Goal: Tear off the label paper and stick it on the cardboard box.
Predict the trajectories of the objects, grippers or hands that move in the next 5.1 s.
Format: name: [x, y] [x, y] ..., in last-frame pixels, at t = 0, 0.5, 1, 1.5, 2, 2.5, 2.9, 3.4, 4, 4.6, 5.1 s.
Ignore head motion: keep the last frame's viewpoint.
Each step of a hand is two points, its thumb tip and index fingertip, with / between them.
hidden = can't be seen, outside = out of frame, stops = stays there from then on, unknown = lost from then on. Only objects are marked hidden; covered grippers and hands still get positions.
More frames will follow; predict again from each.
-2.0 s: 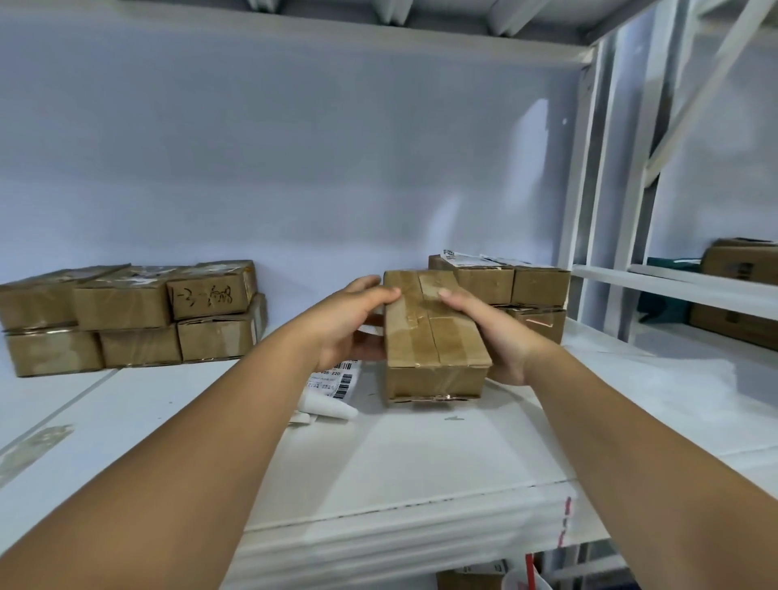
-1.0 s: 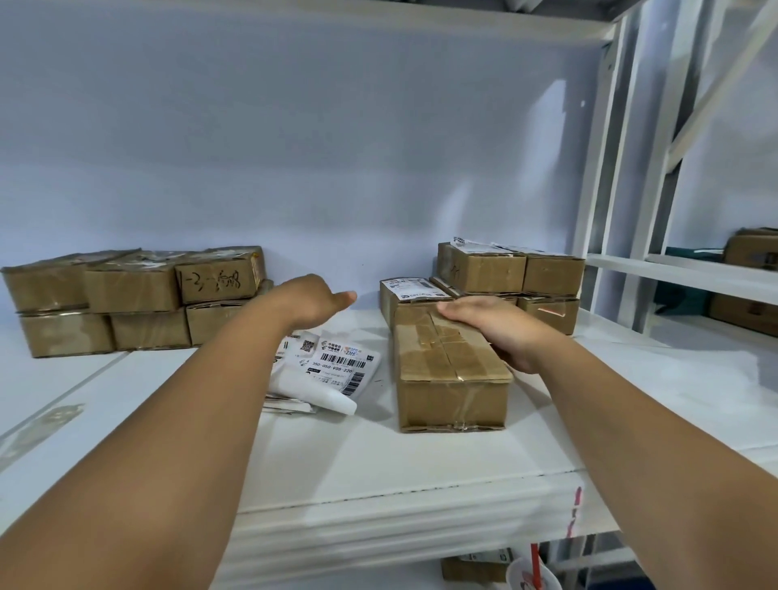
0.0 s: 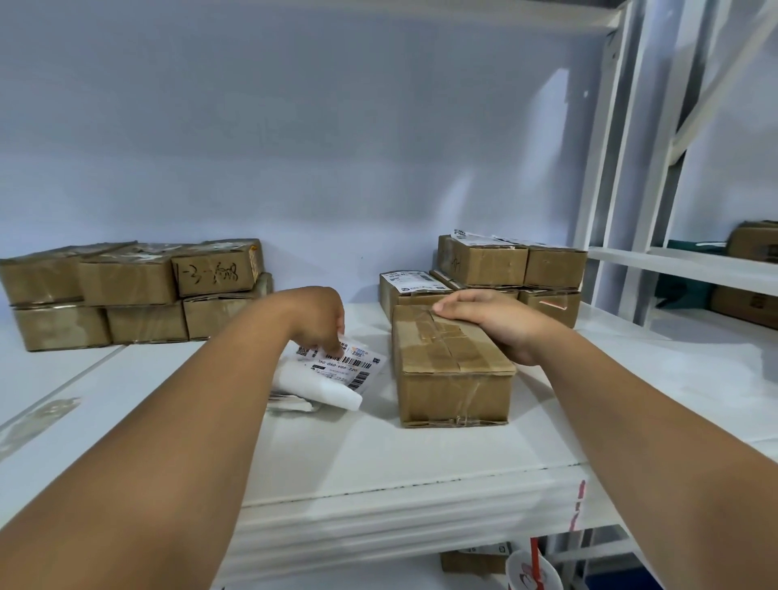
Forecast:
white barcode shipping label: [342, 364] [346, 209] [401, 254] [402, 259] [406, 264] [427, 265] [430, 284] [428, 267] [444, 265] [438, 228] [493, 205]
left hand: [341, 354]/[335, 343] [304, 205]/[314, 222] [361, 254]/[366, 260] [355, 256]/[363, 263] [358, 259]/[365, 267] [388, 249]/[390, 256] [383, 245]/[392, 255] [375, 256]/[376, 257] [419, 245]/[428, 249] [328, 264]/[333, 246] [311, 247]/[325, 227]
right hand: [428, 311]/[429, 313] [442, 283]/[443, 294] [460, 231]/[466, 237] [458, 242]/[457, 246] [444, 221]/[434, 224] [432, 228]/[430, 236] [443, 251]/[440, 252] [451, 250]/[458, 232] [425, 247]/[431, 271] [461, 238]/[466, 240] [531, 206]/[535, 211]

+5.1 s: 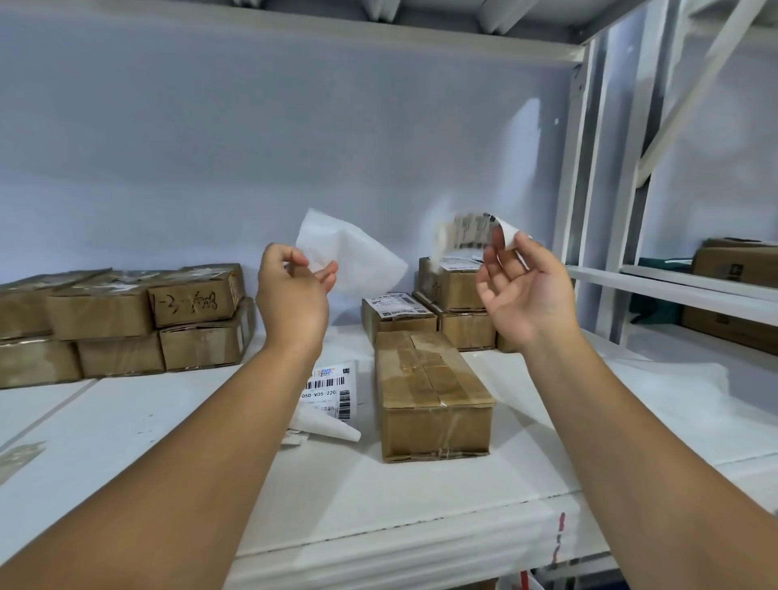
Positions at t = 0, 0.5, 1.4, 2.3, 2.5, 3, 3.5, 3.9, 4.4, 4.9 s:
white barcode shipping label: [469, 236] [442, 244] [421, 291] [419, 298] [424, 307] [418, 312] [421, 312] [423, 314] [418, 312] [416, 324]
translucent label backing sheet: [350, 254] [361, 185] [394, 222] [529, 289] [548, 326] [543, 304] [578, 369] [583, 380] hidden hidden
left hand: [292, 276]/[305, 258] [420, 275]/[355, 201] [409, 279]/[390, 228] [399, 280]/[398, 270] [407, 285]/[399, 279] [402, 291]/[401, 290] [404, 293]/[405, 289] [406, 296]/[407, 292] [401, 294]/[403, 291] [406, 299]/[400, 293]
right hand: [506, 235]/[510, 240] [442, 256]/[448, 255] [469, 240]/[454, 249] [541, 277]/[569, 256] [579, 299]/[610, 262] [578, 316]/[552, 285] [586, 343]/[590, 352] [629, 362]/[632, 357] [490, 302]/[488, 304] [437, 306]/[456, 293]

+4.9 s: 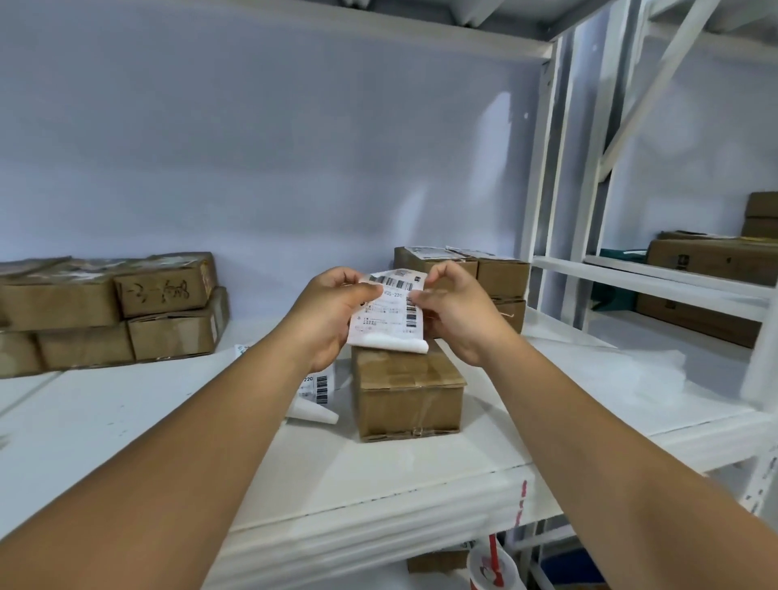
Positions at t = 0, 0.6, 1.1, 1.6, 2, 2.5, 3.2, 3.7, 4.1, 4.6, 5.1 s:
white barcode shipping label: [390, 311] [415, 293] [407, 314] [404, 321] [404, 320] [404, 323] [409, 328] [410, 330] [411, 330] [411, 330] [417, 347]
left hand: [381, 287]/[375, 281] [351, 247]/[374, 282] [390, 276]/[370, 287] [366, 300]/[368, 295] [365, 300]/[370, 297] [362, 310]/[370, 297] [370, 338]/[381, 299] [376, 326]/[379, 300] [357, 332]/[376, 298] [356, 332]/[375, 303] [427, 356]/[433, 336]
right hand: [411, 295]/[429, 281] [419, 295]/[437, 285] [411, 306]/[422, 298] [406, 309]/[414, 308] [424, 320]/[412, 313] [423, 325]/[407, 314] [410, 327]/[401, 316] [413, 339]/[401, 324] [411, 315]/[409, 313] [418, 327]/[414, 323] [422, 321]/[409, 320]

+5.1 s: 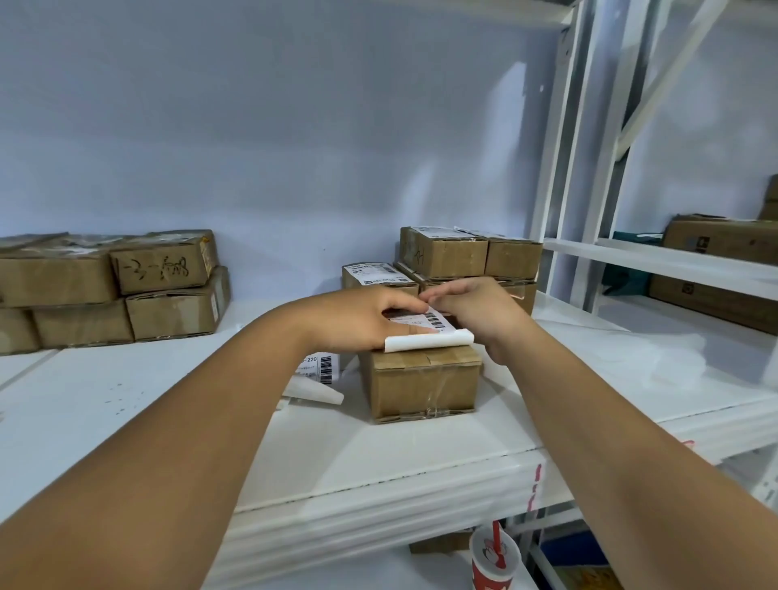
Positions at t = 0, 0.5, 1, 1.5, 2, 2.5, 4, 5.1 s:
taped brown cardboard box: [421, 366] [421, 366] [421, 366] [421, 366] [421, 366] [421, 366] [386, 251] [387, 256]
white barcode shipping label: [424, 328] [426, 332] [414, 337] [416, 344] [421, 342] [412, 331] [385, 231] [387, 238]
left hand: [436, 335]/[443, 315] [441, 353]/[449, 311] [402, 364]/[450, 338] [439, 341]/[462, 336] [433, 356]/[479, 361] [397, 269]/[408, 270] [375, 255]/[359, 248] [395, 269]/[392, 258]
right hand: [430, 301]/[416, 299] [424, 303]/[412, 301] [421, 305]/[411, 301] [422, 302]/[414, 303] [422, 306]/[414, 306] [419, 300]/[414, 297] [417, 258]/[411, 260] [383, 316]/[402, 267]

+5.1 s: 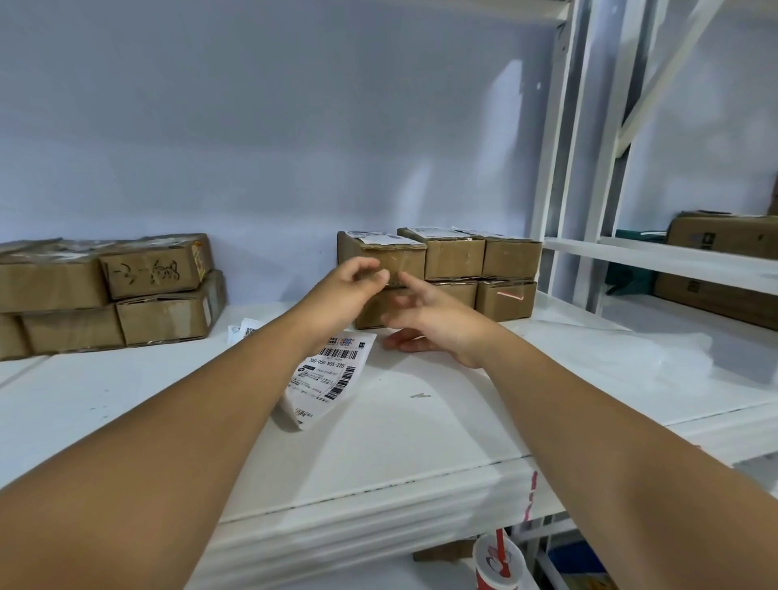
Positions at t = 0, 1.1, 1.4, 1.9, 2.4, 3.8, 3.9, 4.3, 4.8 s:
cardboard box with handwriting and torn label residue: [156, 266] [156, 266] [156, 266] [156, 266] [156, 266] [157, 253] [158, 254] [168, 203] [285, 208]
left hand: [389, 270]/[386, 259] [377, 300]/[371, 268] [376, 302]/[371, 268] [300, 258]/[306, 264] [166, 306]/[141, 236] [153, 307]/[214, 240] [149, 310]/[220, 253] [195, 266]/[229, 216] [249, 275]/[312, 222]
right hand: [376, 318]/[397, 268] [380, 324]/[378, 291] [379, 323]/[378, 291] [371, 288]/[362, 289] [250, 323]/[263, 324] [275, 281]/[274, 278] [278, 282]/[286, 261] [271, 257]/[288, 250] [316, 201]/[312, 206]

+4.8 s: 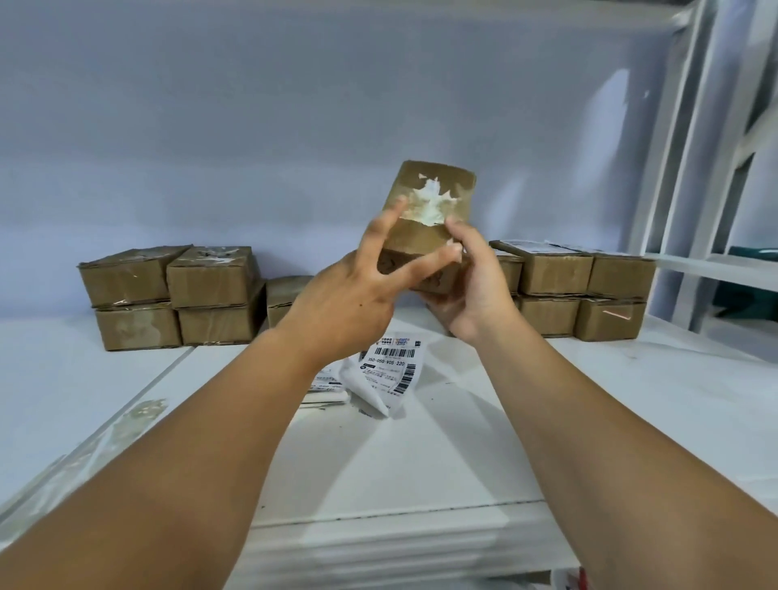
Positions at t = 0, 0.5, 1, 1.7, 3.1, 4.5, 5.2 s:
cardboard box with handwriting and torn label residue: [424, 226] [498, 314] [501, 361] [469, 389] stops
white barcode shipping label with curled corner: [384, 371] [396, 354] [390, 333] [407, 273] [410, 330] [413, 244] [375, 252]
translucent label backing sheet: hidden hidden hidden hidden hidden [479, 273] [551, 259]
left hand: [378, 286]/[448, 239] [399, 331]/[409, 294] [392, 289]/[390, 298] [392, 241]/[385, 240] [442, 278]/[448, 270] [385, 216]/[386, 218] [368, 253]/[381, 242]
right hand: [441, 218]/[427, 221] [506, 282]/[507, 251] [495, 312]/[487, 304] [512, 218]/[470, 245] [437, 274]/[435, 289] [517, 269]/[522, 275] [594, 279]/[583, 270]

